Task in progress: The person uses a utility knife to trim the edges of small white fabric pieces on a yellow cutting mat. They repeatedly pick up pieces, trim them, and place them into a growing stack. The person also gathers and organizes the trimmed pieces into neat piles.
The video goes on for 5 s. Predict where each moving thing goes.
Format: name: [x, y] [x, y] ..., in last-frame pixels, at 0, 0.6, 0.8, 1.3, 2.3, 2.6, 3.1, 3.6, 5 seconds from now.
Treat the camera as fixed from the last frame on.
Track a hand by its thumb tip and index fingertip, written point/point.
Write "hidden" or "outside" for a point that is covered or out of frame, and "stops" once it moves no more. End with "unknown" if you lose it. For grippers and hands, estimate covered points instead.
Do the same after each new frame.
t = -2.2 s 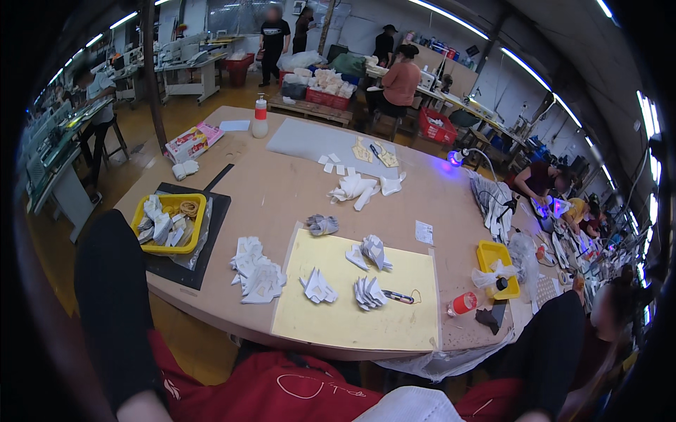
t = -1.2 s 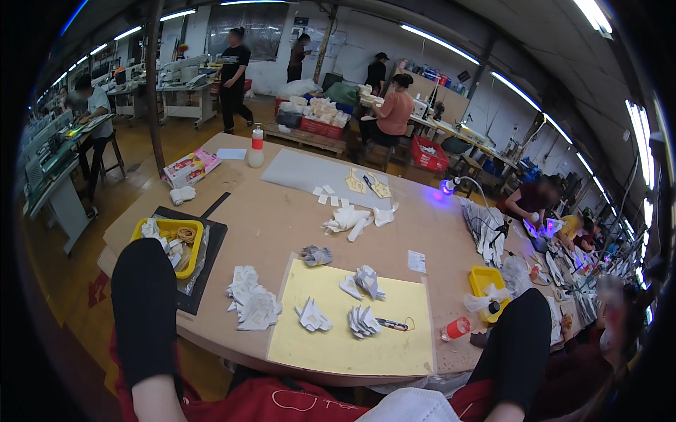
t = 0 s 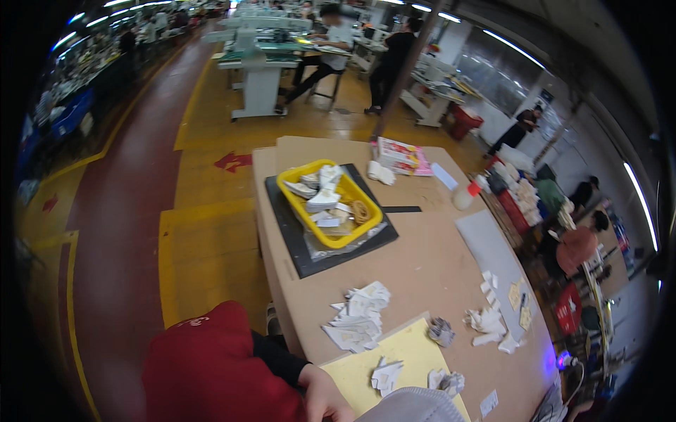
stack of white fabric pieces: [354, 331] [354, 331] [354, 331] [354, 331] [343, 346] [337, 353] [333, 347] [332, 351] [371, 375]
left hand: [349, 410]/[342, 407] outside outside outside [334, 351]/[351, 337] [329, 353]/[351, 341] [327, 347]/[345, 336] [322, 350]/[350, 339] [366, 385]/[374, 379]
right hand: [396, 402]/[400, 400] [368, 414]/[375, 413] [368, 416]/[374, 415] [372, 411]/[377, 408] [336, 358]/[381, 350] [319, 351]/[367, 345] [326, 357]/[350, 336] [323, 359]/[345, 341] [377, 391]/[382, 393]

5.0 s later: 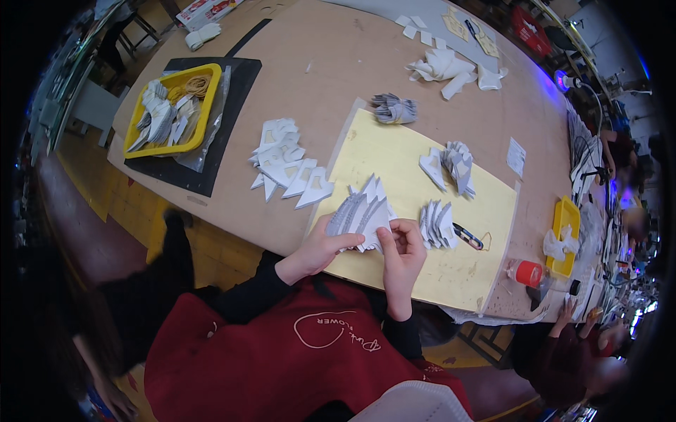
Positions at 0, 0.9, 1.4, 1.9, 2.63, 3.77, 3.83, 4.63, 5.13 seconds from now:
stack of white fabric pieces: [357, 218] [353, 217] [346, 216] [352, 222] [345, 215] [334, 208] [336, 209] [352, 220] [334, 207]
left hand: [359, 235]/[366, 218] [354, 233]/[356, 201] [354, 232]/[352, 199] [355, 231]/[362, 216] [349, 224]/[354, 203] [338, 218]/[341, 194] [342, 220]/[344, 196] [360, 228]/[368, 212] [343, 214]/[354, 196]
right hand: [378, 231]/[386, 228] [380, 243]/[387, 226] [465, 230]/[467, 222] [375, 238]/[382, 226] [381, 232]/[385, 225] [392, 225]/[397, 210] [386, 229]/[392, 214] [467, 229]/[462, 226] [400, 217]/[407, 203]

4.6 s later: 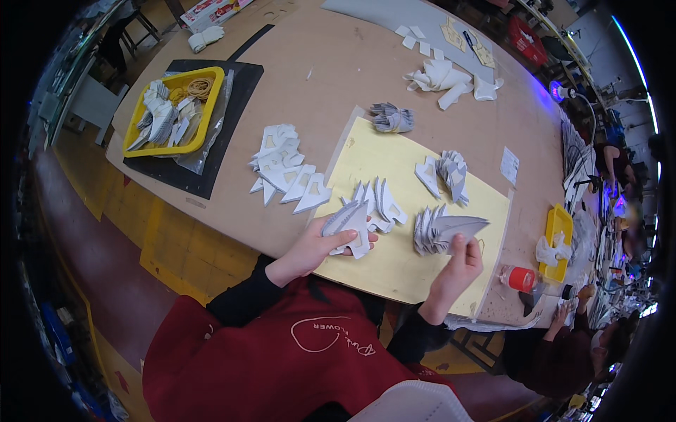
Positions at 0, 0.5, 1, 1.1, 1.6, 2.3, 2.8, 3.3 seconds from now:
stack of white fabric pieces: [348, 225] [331, 212] [337, 217] [337, 217] [329, 214] [324, 209] [324, 207] [316, 197]
left hand: [356, 233]/[363, 218] [340, 219]/[351, 202] [347, 224]/[352, 207] [350, 225]/[353, 207] [345, 221]/[345, 205] [339, 216]/[341, 200] [320, 201]/[347, 195] [319, 195]/[323, 179]
right hand: [460, 235]/[455, 232] [395, 223]/[402, 210] [366, 238]/[375, 227] [368, 236]/[376, 228] [374, 234]/[377, 224] [373, 227]/[380, 215] [393, 221]/[396, 213] [450, 229]/[457, 219]

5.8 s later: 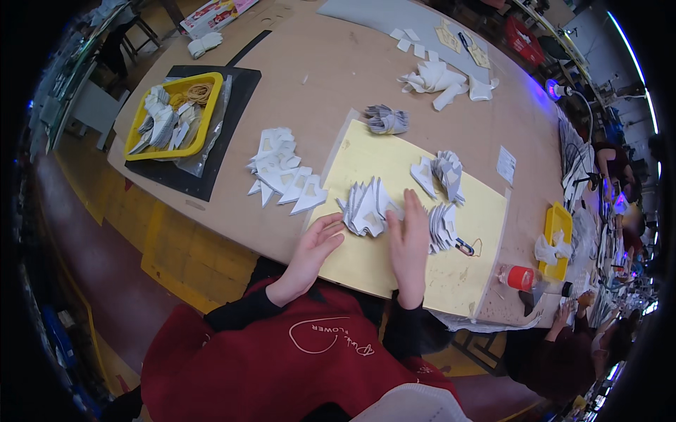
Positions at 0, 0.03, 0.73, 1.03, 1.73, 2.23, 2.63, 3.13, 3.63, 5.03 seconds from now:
stack of white fabric pieces: [280, 174] [280, 174] [280, 174] [280, 174] [287, 169] [273, 162] [269, 163] [234, 168] [280, 189] [264, 211]
single white fabric piece: [309, 194] [309, 194] [309, 194] [309, 194] [309, 194] [309, 194] [309, 194] [289, 195] hidden hidden
left hand: [340, 237]/[342, 217] [340, 237]/[342, 215] [345, 228]/[345, 204] [342, 229]/[346, 212] [297, 193]/[265, 145] [274, 175]/[252, 147] [268, 175]/[256, 160] [238, 178]/[231, 169] [281, 202]/[274, 183] [275, 210]/[273, 179]
right hand: [398, 217]/[410, 199] [389, 215]/[402, 196] [380, 221]/[383, 205] [377, 220]/[383, 196] [353, 227]/[356, 205] [355, 235]/[352, 223] [305, 247]/[298, 236] [295, 196]/[295, 176] [302, 190]/[305, 182] [275, 212]/[274, 184]

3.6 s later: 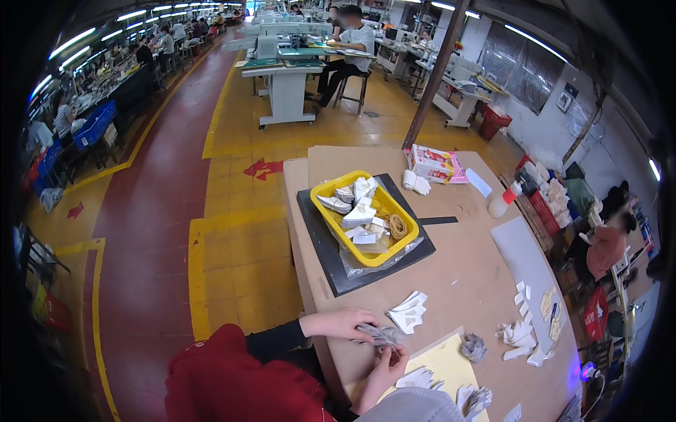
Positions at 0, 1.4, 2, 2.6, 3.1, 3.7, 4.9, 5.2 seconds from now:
stack of white fabric pieces: [380, 335] [353, 335] [364, 328] [365, 328] [367, 330] [380, 338] [380, 334] [374, 332]
left hand: [372, 343]/[377, 327] [358, 341]/[379, 324] [378, 336]/[397, 316] [383, 338]/[401, 317] [369, 340]/[386, 319] [372, 345]/[392, 326] [371, 343]/[390, 321] [369, 339]/[381, 325]
right hand: [388, 348]/[394, 344] [357, 342]/[380, 329] [363, 328]/[387, 319] [351, 333]/[376, 317] [351, 331]/[388, 324] [366, 346]/[403, 339] [358, 345]/[389, 331] [372, 346]/[402, 334]

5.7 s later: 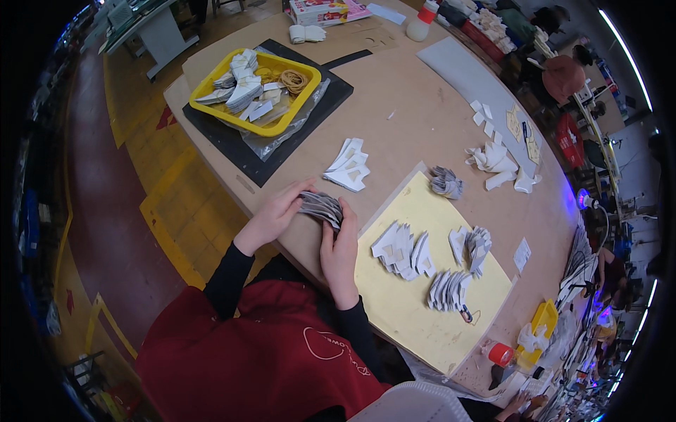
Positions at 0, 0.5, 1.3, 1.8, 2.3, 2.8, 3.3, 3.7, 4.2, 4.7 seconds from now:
stack of white fabric pieces: [321, 208] [316, 209] [325, 216] [325, 217] [319, 213] [309, 212] [321, 227] [408, 252] [395, 248] [349, 210]
left hand: [304, 210]/[312, 184] [306, 223]/[312, 186] [317, 227]/[321, 205] [317, 221]/[323, 202] [307, 219]/[320, 196] [307, 221]/[313, 201] [309, 233]/[326, 207] [407, 272]/[426, 234] [392, 257]/[401, 243] [350, 219]/[353, 206]
right hand: [329, 222]/[342, 201] [324, 226]/[331, 205] [312, 225]/[350, 198] [307, 220]/[358, 198] [302, 226]/[341, 195] [315, 228]/[327, 198] [323, 237]/[333, 219] [417, 260]/[422, 248] [408, 259]/[415, 258] [459, 292]/[464, 285]

